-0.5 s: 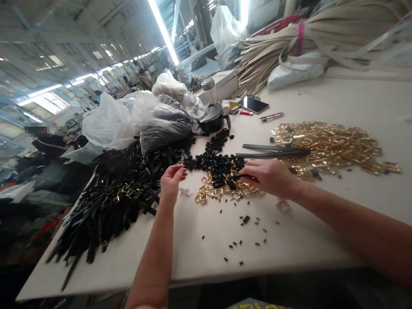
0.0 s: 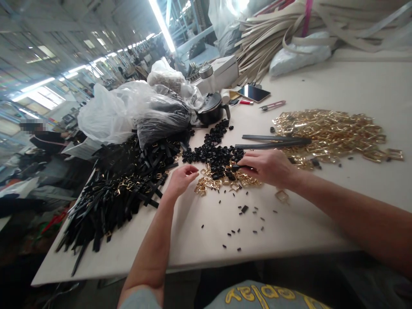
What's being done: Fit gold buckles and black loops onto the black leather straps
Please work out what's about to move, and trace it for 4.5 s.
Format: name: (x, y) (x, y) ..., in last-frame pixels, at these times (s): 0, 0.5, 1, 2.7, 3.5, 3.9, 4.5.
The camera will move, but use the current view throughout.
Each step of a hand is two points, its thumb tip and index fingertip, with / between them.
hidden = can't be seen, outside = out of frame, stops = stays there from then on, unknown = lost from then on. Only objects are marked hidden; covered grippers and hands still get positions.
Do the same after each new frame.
gold buckle: hidden (202, 174) (215, 171) (225, 170) (225, 171) (230, 169) (235, 167)
left hand: (198, 175)/(199, 174) (205, 175)/(203, 174) (219, 173)/(214, 169) (227, 173)/(222, 166) (233, 179)/(222, 162) unknown
right hand: (241, 167)/(242, 167) (240, 167)/(241, 166) (238, 170)/(238, 169) (240, 169)/(240, 168) (234, 181)/(232, 176) unknown

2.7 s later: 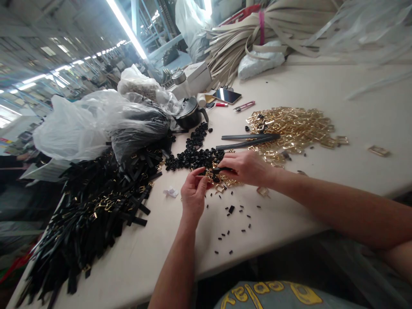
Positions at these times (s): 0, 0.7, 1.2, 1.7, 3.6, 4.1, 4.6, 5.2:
gold buckle: (207, 173) (207, 175) (212, 172) (217, 169) hidden hidden (215, 178) (217, 177)
left hand: (208, 176)/(204, 170) (215, 182)/(203, 166) unknown
right hand: (221, 170)/(221, 169) (217, 184)/(215, 178) unknown

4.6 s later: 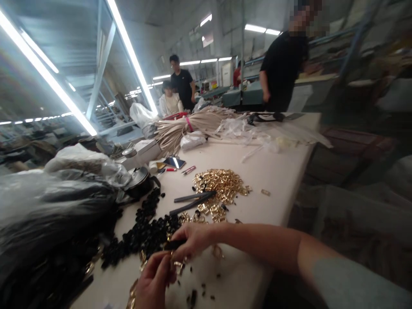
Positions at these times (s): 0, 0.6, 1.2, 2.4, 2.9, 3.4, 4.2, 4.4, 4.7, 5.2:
black leather strap: (174, 245) (177, 240) (177, 240) (177, 234) (174, 233) (172, 249) (178, 251) (180, 245) (175, 250) (173, 254)
gold buckle: (169, 254) (170, 252) (170, 251) (161, 251) (156, 252) (163, 253) (165, 258) (165, 256) stops
left hand: (171, 254)/(172, 255) (171, 252)/(171, 252) (168, 252)/(168, 251) (162, 252)/(159, 252) (160, 253)/(157, 252) (166, 254)/(162, 252) (165, 258)/(163, 258) (164, 258)/(162, 259) (171, 256)/(166, 252) (165, 259)/(163, 257)
right hand: (174, 265)/(177, 258) (171, 260)/(176, 259) (170, 256)/(178, 254) (170, 239)/(184, 242) (173, 239)/(178, 243) (173, 253)/(177, 256) (175, 257)/(176, 260) (178, 254)/(177, 258) (175, 257)/(180, 262) (176, 256)/(179, 261)

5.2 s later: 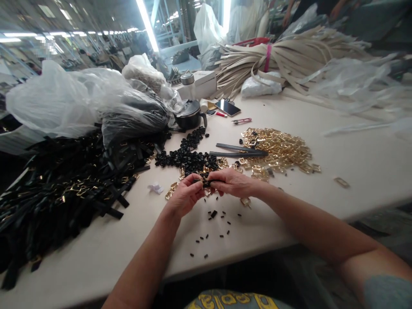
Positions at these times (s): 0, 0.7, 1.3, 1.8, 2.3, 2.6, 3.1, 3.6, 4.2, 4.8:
black leather strap: (209, 183) (206, 181) (212, 178) (206, 179) (205, 177) stops

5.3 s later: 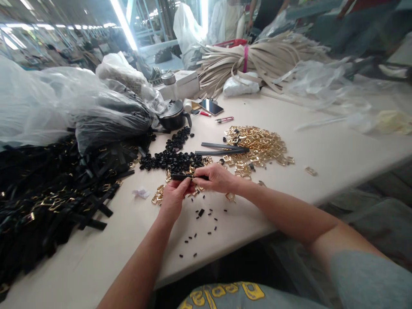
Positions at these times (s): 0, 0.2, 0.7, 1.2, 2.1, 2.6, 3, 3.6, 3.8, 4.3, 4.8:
black leather strap: (189, 178) (188, 179) (195, 177) (198, 186) (189, 184) (188, 179) (188, 181) (189, 185) (187, 185) (190, 178) (191, 179)
left hand: (191, 179)/(189, 180) (190, 179)/(185, 179) (187, 180)/(188, 179) (196, 186)/(193, 179) (190, 185)/(192, 179) (189, 180)/(189, 175) (188, 180)/(188, 176) (189, 185)/(192, 180) (189, 182)/(192, 179) (187, 178)/(187, 173) (187, 178)/(188, 175)
right hand: (195, 181)/(201, 186) (195, 182)/(202, 186) (196, 177)/(204, 182) (195, 182)/(205, 187) (198, 182)/(208, 186) (196, 177)/(208, 183) (194, 179)/(205, 185) (194, 182)/(206, 188) (193, 181)/(204, 188) (191, 183)/(192, 177) (194, 182)/(192, 179)

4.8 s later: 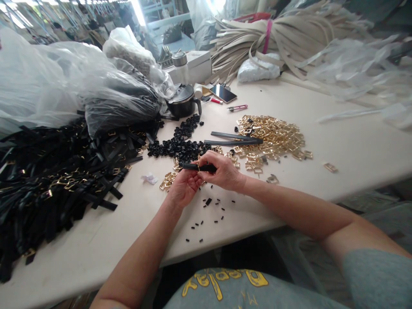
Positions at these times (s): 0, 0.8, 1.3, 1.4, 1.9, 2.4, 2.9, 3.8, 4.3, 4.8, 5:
black leather strap: (200, 167) (198, 162) (199, 172) (204, 173) (197, 166) (200, 170) (197, 171) (210, 169) stops
gold buckle: (198, 167) (199, 163) (201, 170) (202, 172) (200, 165) (201, 166) (200, 169) (207, 169) stops
left hand: (196, 166)/(197, 163) (196, 167)/(195, 168) (199, 173)/(197, 172) (201, 172)/(198, 175) (196, 169)/(193, 168) (197, 166)/(199, 165) (201, 169)/(199, 169) (203, 167)/(206, 167) (206, 169)/(209, 166) (202, 171)/(205, 169) (204, 172)/(206, 169)
right hand: (203, 171)/(201, 168) (204, 167)/(202, 165) (205, 170)/(206, 170) (205, 171)/(206, 171) (205, 168)/(208, 168) (206, 169)/(208, 170) (206, 169)/(207, 172) (207, 168)/(211, 175) unknown

